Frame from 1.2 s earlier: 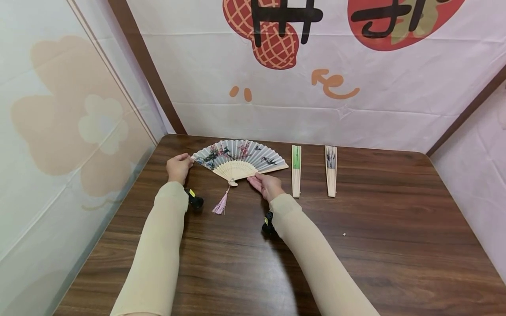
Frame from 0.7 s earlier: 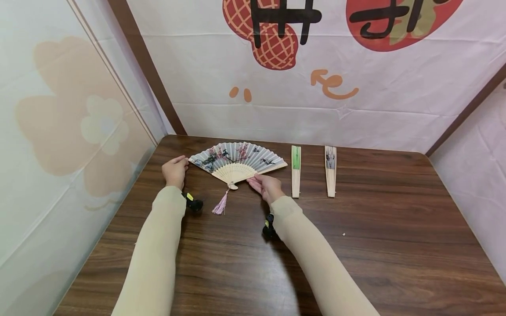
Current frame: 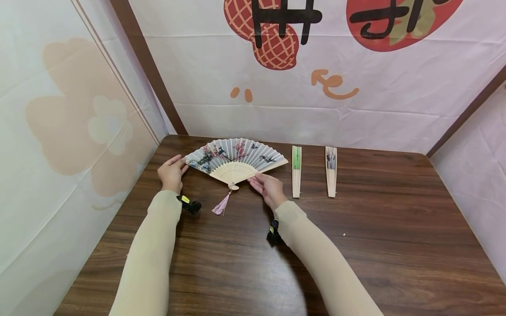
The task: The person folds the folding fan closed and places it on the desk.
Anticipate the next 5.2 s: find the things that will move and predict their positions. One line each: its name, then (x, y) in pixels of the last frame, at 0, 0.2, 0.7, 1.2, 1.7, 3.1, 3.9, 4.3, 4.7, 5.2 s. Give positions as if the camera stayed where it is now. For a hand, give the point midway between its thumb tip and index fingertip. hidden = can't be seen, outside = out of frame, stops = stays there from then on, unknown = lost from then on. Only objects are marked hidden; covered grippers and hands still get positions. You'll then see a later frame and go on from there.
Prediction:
floral folding fan with pink tassel: (235, 161) (234, 160) (237, 161) (238, 163) (242, 162) (242, 165) (243, 169) stops
left hand: (174, 157) (175, 155) (176, 157) (175, 158) (179, 156) (185, 154) (190, 154) (191, 154) (194, 153) (196, 153)
right hand: (245, 174) (244, 174) (247, 176) (250, 180) (254, 180) (251, 179) (251, 182) stops

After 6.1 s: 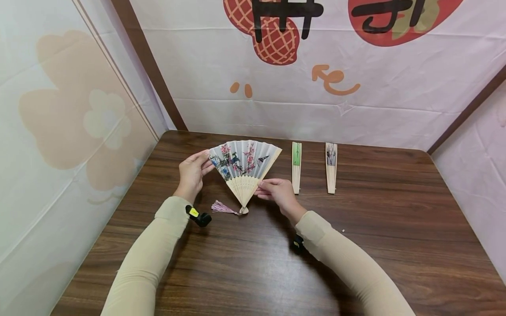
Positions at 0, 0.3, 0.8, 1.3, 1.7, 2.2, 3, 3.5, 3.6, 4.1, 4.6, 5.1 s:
floral folding fan with pink tassel: (244, 172) (244, 172) (245, 173) (245, 174) (246, 176) (247, 178) (247, 179) (247, 179) (247, 179) (247, 180) stops
left hand: (199, 152) (199, 152) (201, 152) (203, 152) (206, 153) (209, 154) (213, 154) (214, 153) stops

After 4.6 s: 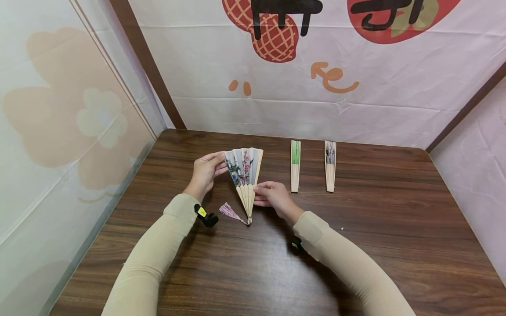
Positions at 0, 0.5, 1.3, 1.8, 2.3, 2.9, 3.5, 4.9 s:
left hand: (215, 153) (216, 153) (219, 153) (220, 154) (221, 154) (221, 154) (225, 155) (233, 162)

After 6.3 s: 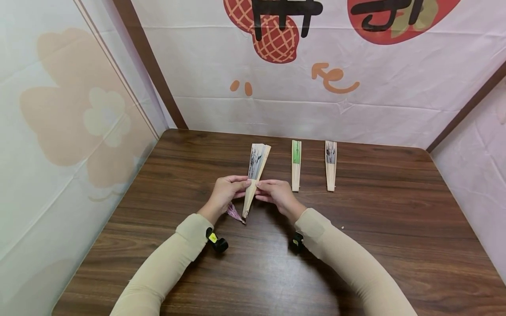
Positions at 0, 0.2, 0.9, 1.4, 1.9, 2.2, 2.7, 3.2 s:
floral folding fan with pink tassel: (255, 176) (254, 176) (254, 174) (254, 168) (259, 157) (258, 153) (260, 154) (260, 160)
left hand: (240, 180) (240, 180) (242, 176) (242, 171) (243, 174) (243, 169) (245, 167) (246, 171)
right hand: (246, 184) (246, 183) (245, 187) (243, 187) (248, 175) (248, 169) (249, 166) (248, 172)

